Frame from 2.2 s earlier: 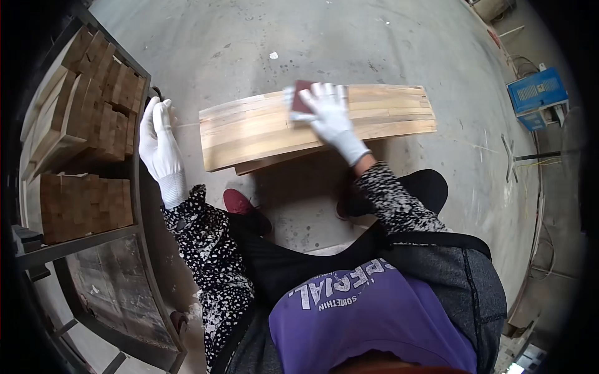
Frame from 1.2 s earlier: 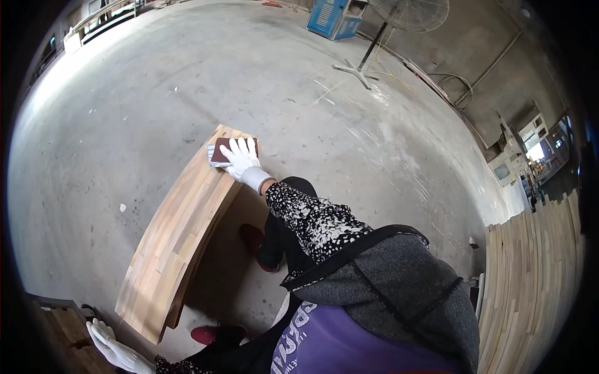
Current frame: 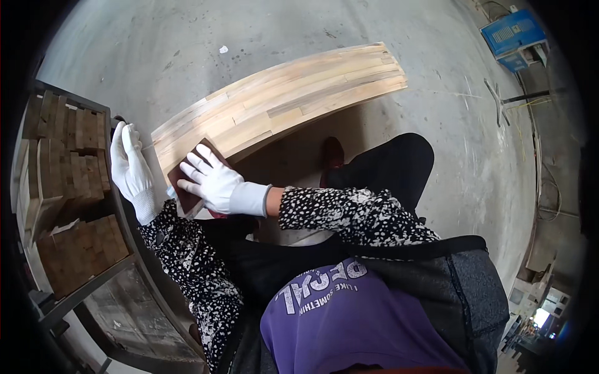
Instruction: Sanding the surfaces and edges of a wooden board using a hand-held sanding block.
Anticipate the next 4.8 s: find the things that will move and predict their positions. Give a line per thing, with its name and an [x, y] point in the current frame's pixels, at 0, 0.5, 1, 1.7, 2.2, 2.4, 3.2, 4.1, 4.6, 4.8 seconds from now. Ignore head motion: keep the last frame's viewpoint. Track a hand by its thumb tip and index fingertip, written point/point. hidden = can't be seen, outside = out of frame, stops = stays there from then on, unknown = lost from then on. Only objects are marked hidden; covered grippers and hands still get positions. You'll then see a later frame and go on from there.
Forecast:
maroon sanding block: [198, 178] [339, 78] [285, 87] [202, 133] [316, 74] [235, 117] [254, 113] [258, 104] [176, 142] [317, 78]
left hand: [125, 128]/[122, 122] [124, 134]/[120, 128] [125, 134]/[121, 127] [129, 131]/[124, 124] [199, 108]/[182, 100] [276, 117]/[246, 86] [277, 134]/[245, 98] [266, 122]/[255, 92] [188, 134]/[170, 130] [325, 91]/[311, 67]
right hand: [203, 196]/[185, 176] [329, 92]/[335, 70] [278, 103]/[277, 81] [198, 157]/[190, 128] [302, 89]/[308, 66] [232, 145]/[220, 114] [268, 128]/[250, 94] [311, 67]/[321, 35] [334, 64]/[346, 36] [345, 54]/[358, 30]

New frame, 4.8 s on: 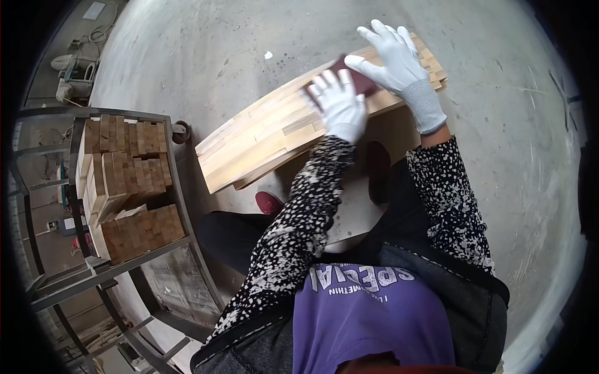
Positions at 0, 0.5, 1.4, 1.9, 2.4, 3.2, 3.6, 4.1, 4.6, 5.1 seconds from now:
maroon sanding block: [341, 84] [222, 147] [221, 172] [377, 106] [292, 127] [250, 130] [374, 92] [378, 67] [255, 150] [197, 175]
left hand: [351, 96]/[331, 74] [238, 136]/[218, 135] [239, 166]/[223, 163] [389, 126]/[379, 96] [310, 137]/[293, 118] [266, 135]/[250, 125] [383, 108]/[376, 81] [392, 81]/[378, 57] [271, 161]/[257, 143] [202, 173]/[205, 176]
right hand: [352, 59]/[365, 27] [380, 60]/[388, 33] [374, 60]/[384, 34] [369, 61]/[384, 33] [367, 55]/[383, 28] [375, 46]/[396, 24] [381, 53]/[398, 25] [389, 54]/[404, 23] [385, 52]/[403, 28] [410, 69]/[424, 65]

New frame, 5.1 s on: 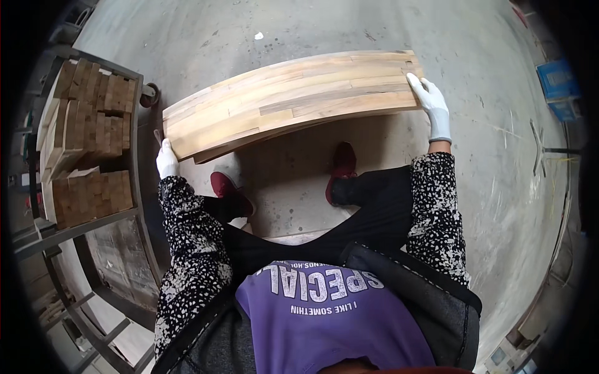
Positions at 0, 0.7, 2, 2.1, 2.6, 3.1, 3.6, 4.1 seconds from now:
maroon sanding block: [159, 139] [155, 141] [179, 92] [247, 63] [326, 59] [243, 58] [396, 57] [164, 103]
light laminated wooden board: [290, 94] [289, 90] [295, 86] [294, 86] [288, 90] [295, 80] [289, 83] [295, 82]
left hand: [164, 137]/[167, 142] [144, 132]/[155, 139] [199, 90]/[182, 79] [268, 69]/[252, 50] [330, 85]/[332, 53] [262, 70]/[248, 52] [401, 79]/[404, 52] [184, 108]/[172, 94]
right hand: [408, 76]/[419, 77] [452, 50]/[449, 63] [452, 48]/[450, 42] [452, 46]/[451, 43] [473, 61]/[450, 56] [470, 61]/[448, 57] [481, 72]/[455, 60] [474, 56]/[454, 51]

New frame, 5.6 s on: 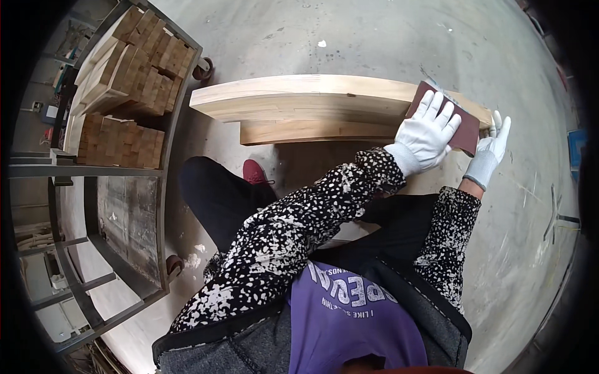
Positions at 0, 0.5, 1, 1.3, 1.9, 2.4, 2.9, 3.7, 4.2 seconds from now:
maroon sanding block: [444, 117] [173, 109] [198, 83] [203, 103] [311, 86] [380, 99] [301, 122] [317, 101] [290, 120]
light laminated wooden board: [342, 99] [332, 101] [338, 98] [340, 117] [347, 117] stops
left hand: [443, 148]/[453, 116] [156, 117]/[164, 116] [196, 96]/[207, 95] [207, 107]/[212, 117] [304, 112]/[296, 85] [209, 93]/[201, 89] [166, 99]/[164, 95] [181, 100]/[176, 100] [176, 96]/[171, 95]
right hand: [509, 121]/[494, 113] [483, 107]/[476, 106] [486, 100]/[478, 108] [467, 97]/[479, 117] [331, 89]/[344, 75] [369, 102]/[381, 78] [274, 138]/[286, 109] [293, 114]/[302, 87] [285, 126]/[299, 99]

